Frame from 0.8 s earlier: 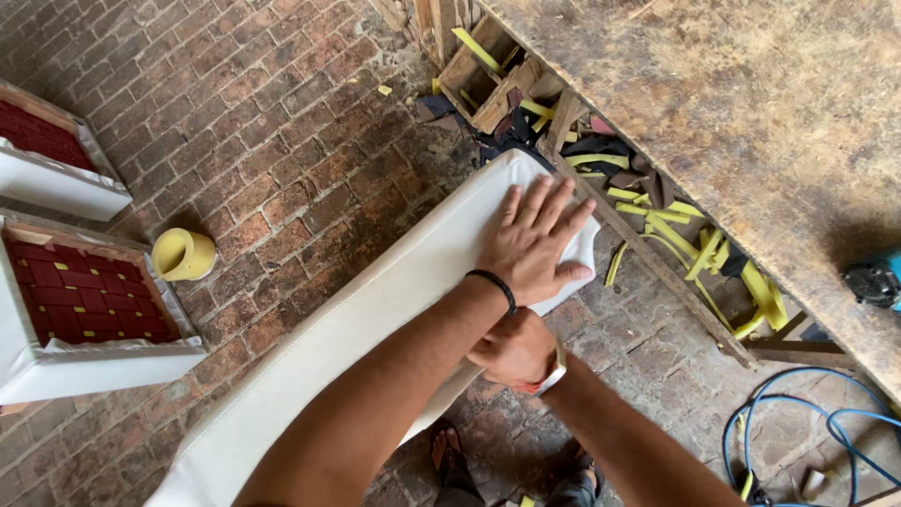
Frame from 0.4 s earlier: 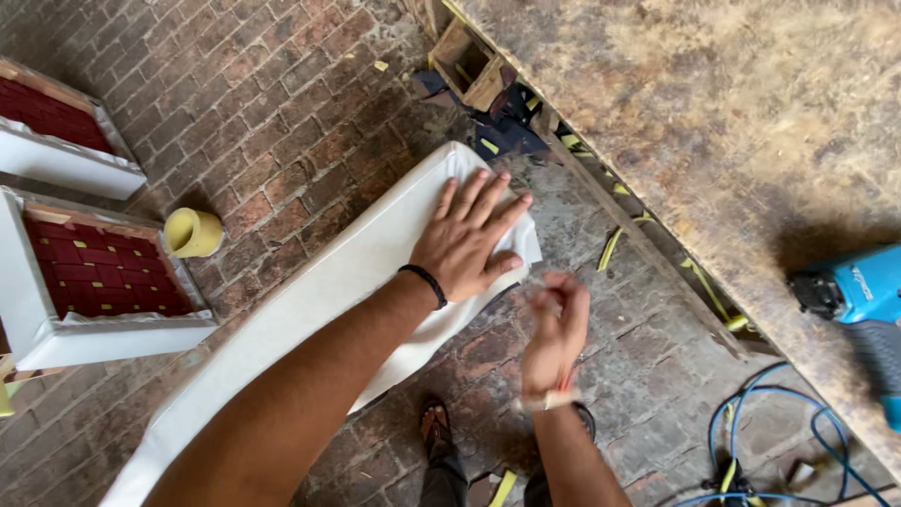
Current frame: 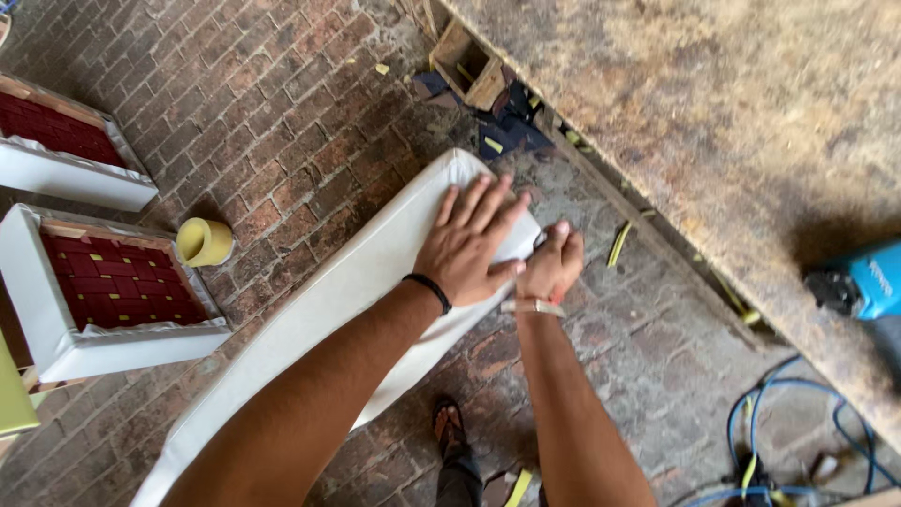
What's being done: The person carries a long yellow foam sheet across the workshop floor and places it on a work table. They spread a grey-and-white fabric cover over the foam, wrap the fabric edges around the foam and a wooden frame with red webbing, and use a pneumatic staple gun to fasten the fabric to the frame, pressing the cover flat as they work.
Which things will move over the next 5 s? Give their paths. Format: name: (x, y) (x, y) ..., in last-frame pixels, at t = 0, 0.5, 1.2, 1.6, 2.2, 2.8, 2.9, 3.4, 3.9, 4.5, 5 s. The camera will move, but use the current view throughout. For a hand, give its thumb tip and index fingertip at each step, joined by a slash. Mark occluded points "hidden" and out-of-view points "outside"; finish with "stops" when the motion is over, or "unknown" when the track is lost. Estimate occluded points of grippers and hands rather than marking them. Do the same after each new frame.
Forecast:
white fabric-covered wooden frame: (345, 324) (353, 304) (353, 309) (350, 310) (346, 311) (336, 315) (336, 316) (358, 313) (376, 293) (393, 294) (389, 306)
blue pneumatic staple gun: (866, 289) (866, 289) (898, 292) (668, 341) (549, 315) (591, 333) (639, 320) (717, 118) (605, 158) stops
left hand: (521, 261)/(521, 187) (515, 247)/(509, 172) (513, 245)/(504, 169) (511, 247)/(501, 171) (503, 253)/(496, 177) (492, 251)/(495, 172) (489, 252)/(501, 169) (504, 243)/(482, 184) (381, 368)/(383, 348) (414, 368)/(407, 363) (301, 293)/(310, 283)
right hand: (564, 222)/(548, 230) (621, 257)/(627, 254) (792, 305)/outside (634, 341)/(666, 323) (524, 311)/(523, 296) (558, 316)/(562, 300) (601, 311)/(615, 275) (677, 187)/(694, 117) (450, 315)/(425, 303) (450, 339)/(449, 334) (459, 339)/(458, 335)

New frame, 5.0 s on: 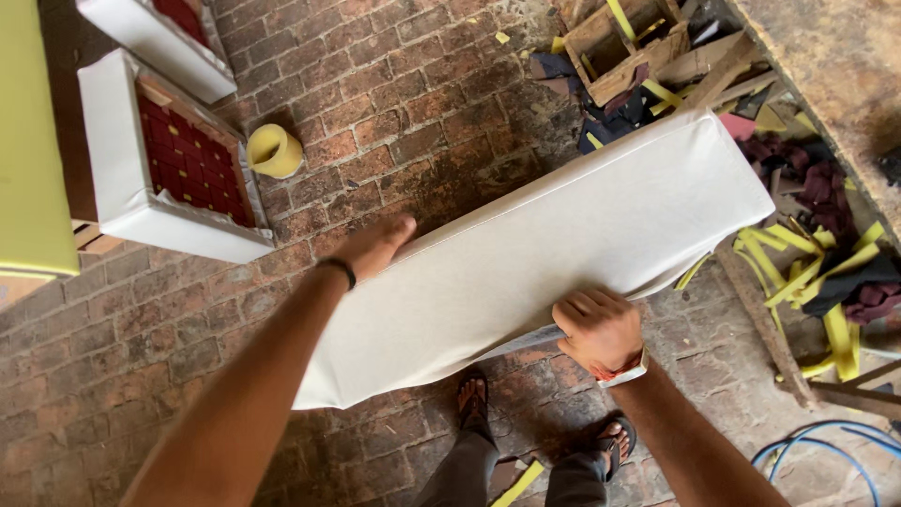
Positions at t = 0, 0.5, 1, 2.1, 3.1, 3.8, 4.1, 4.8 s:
white fabric-covered wooden frame: (507, 268) (512, 269) (494, 263) (492, 250) (495, 264) (506, 256) (504, 257) (526, 232)
blue pneumatic staple gun: (891, 166) (891, 166) (891, 166) (655, 363) (670, 347) (702, 304) (664, 312) (499, 400)
left hand: (430, 228)/(426, 223) (541, 262)/(553, 211) (536, 312)/(559, 256) (511, 273)/(537, 227) (627, 245)/(632, 183) (593, 239)/(645, 193) (605, 245)/(650, 191) (415, 339)/(419, 284)
right hand: (565, 319)/(570, 314) (541, 328)/(561, 338) (523, 313)/(537, 317) (629, 356)/(608, 349) (654, 343)/(639, 347) (668, 298)/(663, 321) (632, 307)/(622, 321) (506, 382)/(490, 393)

